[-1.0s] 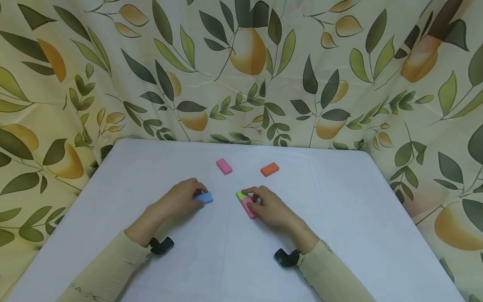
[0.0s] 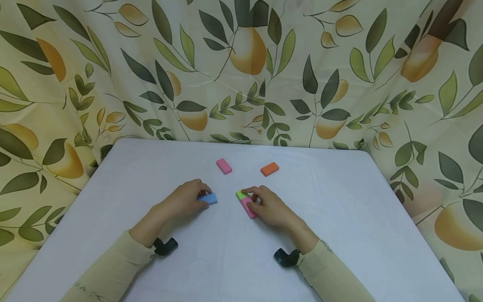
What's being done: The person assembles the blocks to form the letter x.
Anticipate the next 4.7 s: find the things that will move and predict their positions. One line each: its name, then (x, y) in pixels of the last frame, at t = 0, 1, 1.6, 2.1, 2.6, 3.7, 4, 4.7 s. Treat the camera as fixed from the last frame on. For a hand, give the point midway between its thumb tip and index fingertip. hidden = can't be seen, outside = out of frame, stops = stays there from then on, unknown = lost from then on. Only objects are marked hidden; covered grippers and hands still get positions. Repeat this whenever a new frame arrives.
blue rectangular block: (208, 199) (214, 200) (217, 200) (220, 201) (220, 201) (223, 199) stops
left hand: (218, 199) (223, 200) (227, 201) (230, 201) (230, 201) (234, 200) stops

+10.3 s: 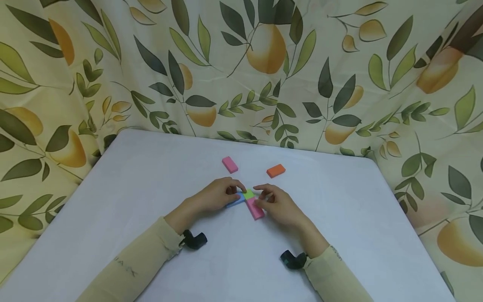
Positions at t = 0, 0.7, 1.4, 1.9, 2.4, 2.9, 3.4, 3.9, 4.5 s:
right hand: (263, 195) (274, 185) (279, 180) (283, 175) (286, 171) (289, 168) (290, 165) (289, 165) (285, 166)

